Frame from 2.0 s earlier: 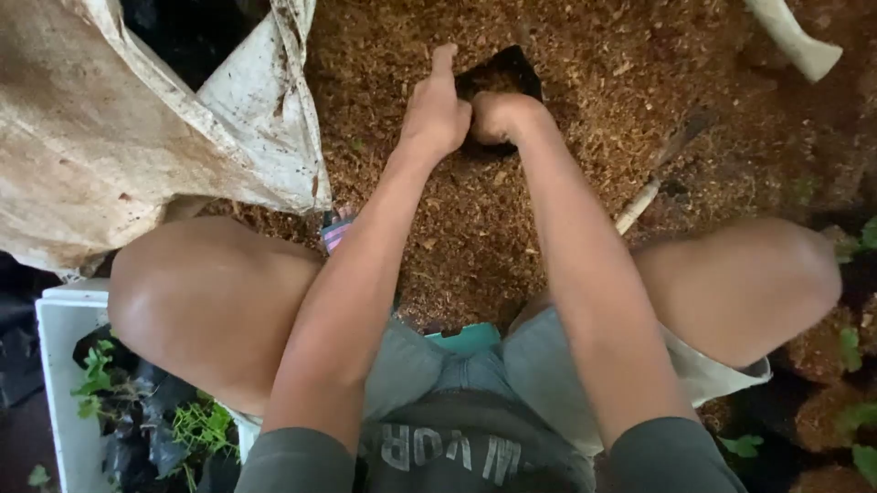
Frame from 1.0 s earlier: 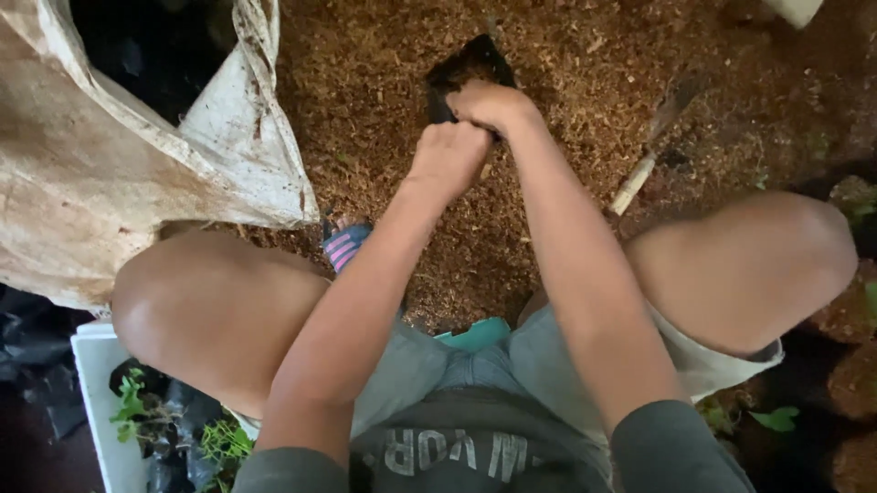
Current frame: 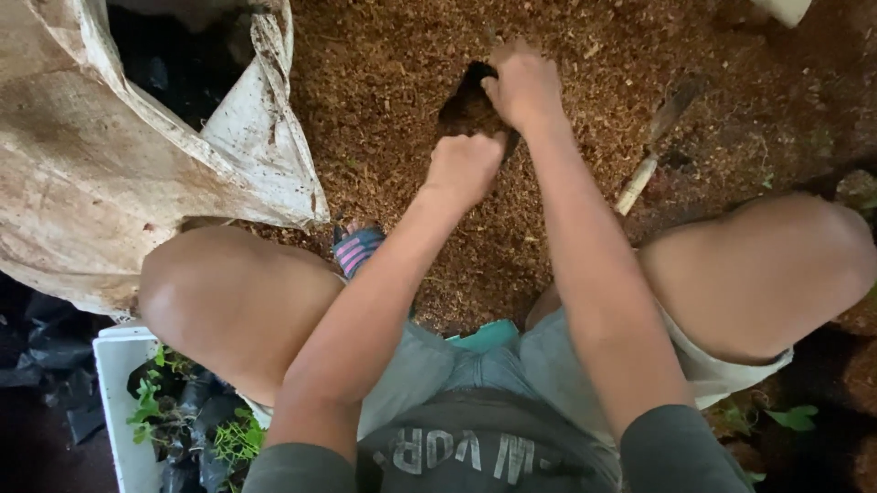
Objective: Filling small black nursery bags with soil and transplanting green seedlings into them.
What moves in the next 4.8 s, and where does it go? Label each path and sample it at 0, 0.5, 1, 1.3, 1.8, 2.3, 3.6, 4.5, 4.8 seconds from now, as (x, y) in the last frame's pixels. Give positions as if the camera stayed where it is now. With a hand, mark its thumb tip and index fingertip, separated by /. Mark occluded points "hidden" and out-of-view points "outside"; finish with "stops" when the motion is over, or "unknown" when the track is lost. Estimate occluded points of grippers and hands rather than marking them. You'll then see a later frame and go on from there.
open black nursery bag with soil: (476, 110) (485, 124) (466, 119) (465, 121) (472, 95) (465, 81) (479, 112) (480, 114) (478, 122)
left hand: (477, 164)/(481, 150) (463, 165)/(472, 151) (410, 128)/(418, 127) (406, 154)/(398, 116) (433, 139)/(423, 118) (443, 134)/(420, 108) (437, 130)/(419, 91) (430, 134)/(420, 98) (441, 130)/(425, 99)
right hand: (495, 82)/(497, 64) (512, 101)/(521, 79) (510, 118)/(514, 134) (523, 165)/(528, 160) (487, 145)/(493, 139) (475, 135)/(500, 114) (525, 114)/(526, 64) (484, 126)/(474, 142) (475, 148)/(473, 154)

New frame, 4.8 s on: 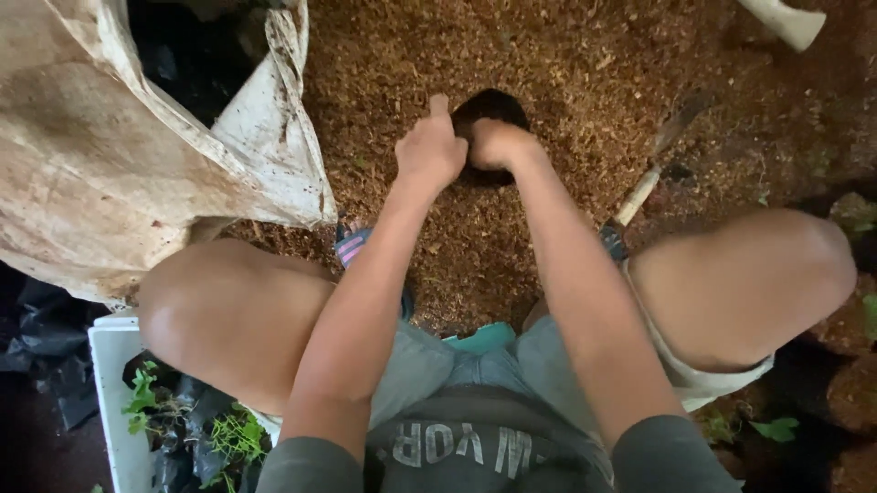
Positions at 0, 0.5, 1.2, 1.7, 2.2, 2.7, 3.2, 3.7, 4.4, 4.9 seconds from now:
open black nursery bag with soil: (489, 130) (484, 135) (486, 144) (484, 144) (483, 148) (483, 150) (480, 149) (487, 148) stops
left hand: (453, 137)/(438, 105) (452, 121)/(440, 96) (458, 118)/(460, 98) (458, 128)/(470, 119) (459, 132)/(473, 128) (460, 135)/(471, 127) (453, 131)/(459, 114) (447, 140)/(437, 114) (450, 152)/(444, 130) (447, 140)/(441, 113)
right hand: (485, 155)/(482, 161) (564, 114)/(561, 109) (498, 219)/(514, 189) (540, 152)/(553, 113) (500, 153)/(489, 140) (501, 173)/(496, 163) (500, 136)/(496, 121) (521, 151)/(524, 127) (475, 174)/(471, 175) (476, 146)/(477, 135)

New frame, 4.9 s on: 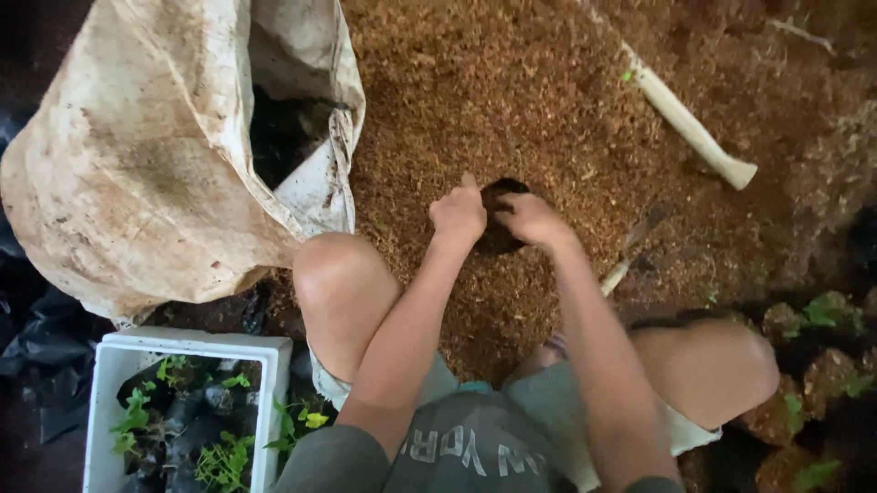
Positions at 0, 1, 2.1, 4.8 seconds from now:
left hand: (468, 206)/(464, 183) (347, 188)/(334, 168) (279, 426)/(265, 414) (32, 422)/(36, 432)
right hand: (495, 216)/(495, 206) (636, 183)/(632, 163) (641, 183)/(636, 176) unknown

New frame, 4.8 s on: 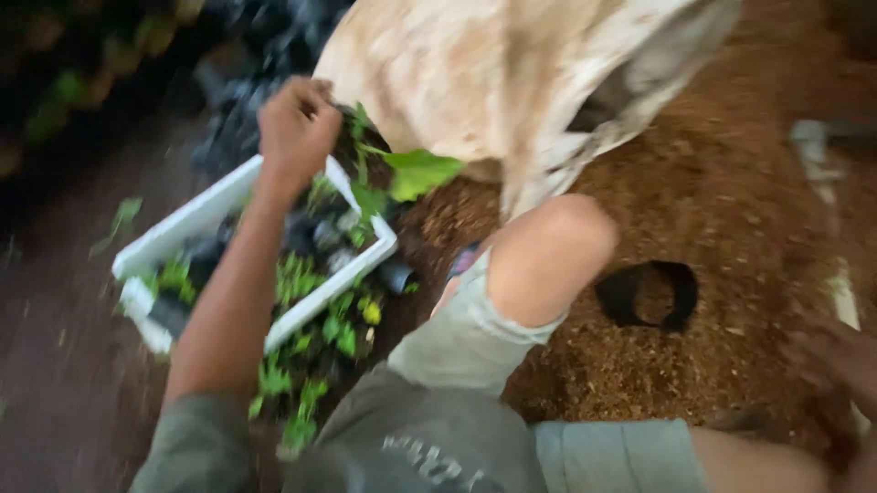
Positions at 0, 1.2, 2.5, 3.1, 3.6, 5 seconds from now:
green seedling with root ball: (377, 164) outside outside outside outside outside
small glossy black seedling bag: (326, 134) (829, 358) outside outside outside outside
left hand: (329, 113)/(324, 120) outside/(859, 332) outside outside outside outside

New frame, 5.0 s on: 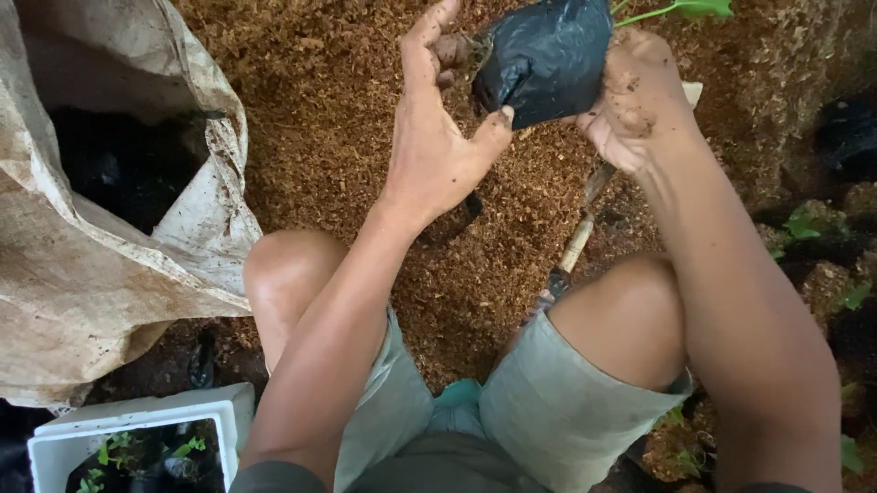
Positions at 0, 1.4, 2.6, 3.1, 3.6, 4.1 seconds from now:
green seedling with root ball: (617, 27) (609, 27) (602, 31) (581, 34) (631, 38) (640, 48)
small glossy black seedling bag: (544, 62) (527, 61) (511, 48) (493, 54) (382, 68) (302, 90)
left hand: (497, 117)/(449, 8) (463, 100)/(413, 27) (445, 76)/(426, 86) (419, 73)/(402, 99) (300, 53)/(267, 42) (192, 56)/(174, 74)
right hand: (575, 36)/(571, 50) (591, 20)/(577, 41) (596, 20)/(597, 29) (593, 36)/(596, 26) (671, 27)/(660, 14) (692, 61)/(693, 18)

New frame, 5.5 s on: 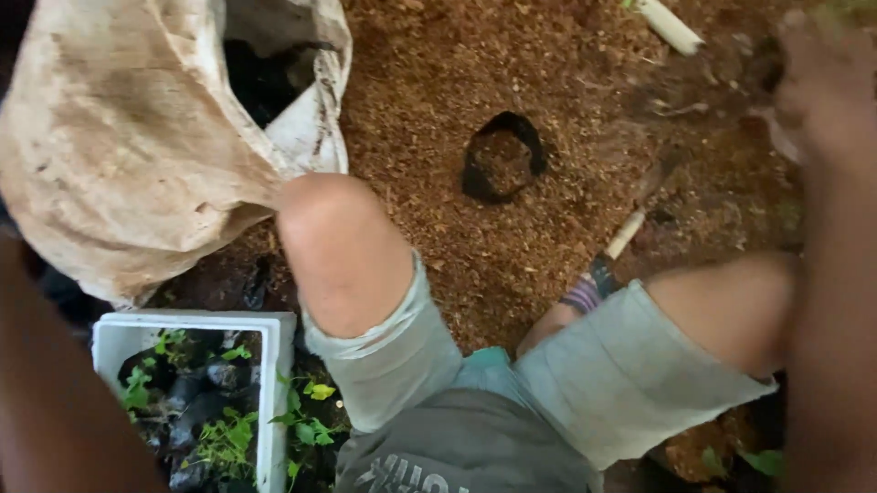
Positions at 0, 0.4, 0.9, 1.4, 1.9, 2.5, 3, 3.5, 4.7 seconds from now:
green seedling with root ball: (747, 75) (596, 99) (571, 100) (617, 78) (585, 94) (523, 140) (525, 148) (522, 149) (531, 153)
left hand: (3, 139)/(40, 114) (416, 26)/(404, 16) (476, 71)/(488, 81) (495, 46)/(499, 31) (503, 73)/(506, 51) (481, 143)/(488, 152) (493, 162)/(498, 148) (490, 174)/(498, 155) (502, 161)/(505, 158)
right hand: (793, 29)/(776, 47) (637, 29)/(624, 29) (610, 49)/(607, 31) (634, 44)/(622, 37) (608, 47)/(618, 17) (529, 145)/(526, 134) (518, 166)/(522, 142) (509, 181)/(506, 178) (531, 157)/(526, 160)

